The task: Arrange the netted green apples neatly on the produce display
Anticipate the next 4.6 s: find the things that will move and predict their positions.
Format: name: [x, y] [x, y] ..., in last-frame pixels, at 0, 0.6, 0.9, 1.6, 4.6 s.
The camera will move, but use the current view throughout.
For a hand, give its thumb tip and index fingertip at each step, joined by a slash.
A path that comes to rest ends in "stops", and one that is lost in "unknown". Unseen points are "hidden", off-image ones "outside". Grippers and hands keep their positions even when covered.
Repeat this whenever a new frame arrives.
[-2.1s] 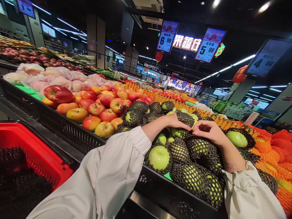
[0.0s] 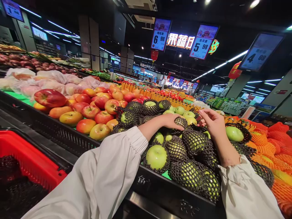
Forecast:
green apple in black net: [179, 124] [168, 93] [146, 90] [144, 98] [145, 98]
left hand: [185, 131]/[183, 119] [172, 102]/[163, 89] [151, 97]/[142, 85] [151, 96]/[141, 93] [185, 103]/[181, 94]

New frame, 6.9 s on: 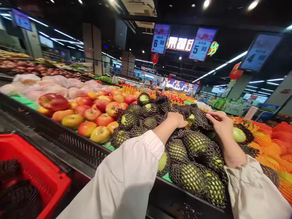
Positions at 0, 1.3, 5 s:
black foam net sleeve: hidden [198, 114] [203, 120]
bunch of black foam nets: [192, 116] [187, 122] [187, 122]
right hand: [207, 114]/[207, 113] [193, 123]/[196, 119] [194, 121]/[196, 116]

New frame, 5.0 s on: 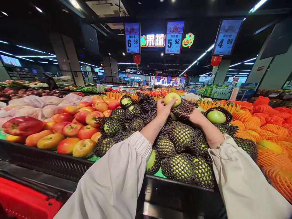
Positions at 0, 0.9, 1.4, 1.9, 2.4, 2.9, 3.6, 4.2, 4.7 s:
pale green apple: [172, 100] [185, 109] [186, 110] [188, 109] [188, 109] [183, 109] [177, 101] [195, 101] [196, 108]
black foam net sleeve: [184, 109] [187, 110] [187, 110] [188, 109] [188, 110] [183, 109] [176, 101] [195, 101] [195, 108]
left hand: [175, 100]/[166, 100] [182, 106]/[180, 108] [177, 99]/[176, 102] [181, 102]/[175, 112] [187, 110]/[181, 108] [174, 104]/[173, 101] [181, 110]/[171, 95] [172, 111]/[171, 98] [160, 111]/[163, 108]
right hand: [177, 112]/[178, 107] [178, 111]/[179, 109] [183, 106]/[184, 107] [188, 108]/[189, 105] [185, 101]/[183, 103] [185, 101]/[186, 108] [191, 98]/[190, 99] [187, 106]/[201, 92] [187, 113]/[195, 101]

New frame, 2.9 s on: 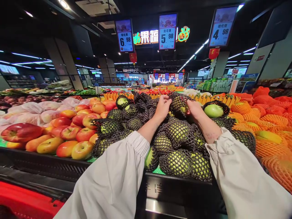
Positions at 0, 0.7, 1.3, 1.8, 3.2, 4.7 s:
pale green apple: [180, 105] [172, 97] [191, 96] [193, 103] hidden hidden
black foam net sleeve: [180, 105] [171, 97] [191, 96] [192, 103] hidden hidden
black foam net sleeve: hidden hidden hidden hidden [180, 94] [186, 96]
left hand: [170, 100]/[169, 98] [177, 106]/[166, 92] [169, 108]/[167, 95] [157, 109]/[159, 106] [179, 101]/[175, 103] [172, 107]/[170, 107]
right hand: [180, 97]/[182, 104] [186, 93]/[185, 95] [183, 101]/[196, 86] [184, 109]/[191, 96] [182, 96]/[190, 94] [199, 87]/[181, 96]

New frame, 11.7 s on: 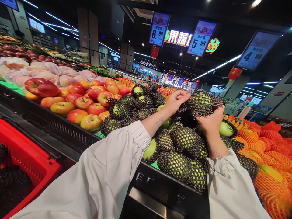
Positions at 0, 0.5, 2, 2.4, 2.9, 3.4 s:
bunch of black foam nets: [186, 114] [186, 114] [188, 107] [192, 103] [191, 103] [188, 107]
black foam net sleeve: [202, 104] [190, 94] hidden hidden hidden hidden
pale green apple: [201, 103] [186, 93] hidden hidden hidden hidden
bare green apple: [161, 109] [161, 109] hidden [165, 110] [165, 109] [169, 100]
left hand: [192, 94]/[186, 99] [191, 94]/[179, 87] [176, 115]/[172, 113] [167, 116]/[167, 106] [169, 116]/[168, 107] [170, 96]/[165, 96]
right hand: [193, 112]/[208, 102] [198, 107]/[212, 99] [193, 115]/[195, 112] [196, 110]/[197, 105] [201, 111]/[202, 104] [190, 112]/[194, 111]

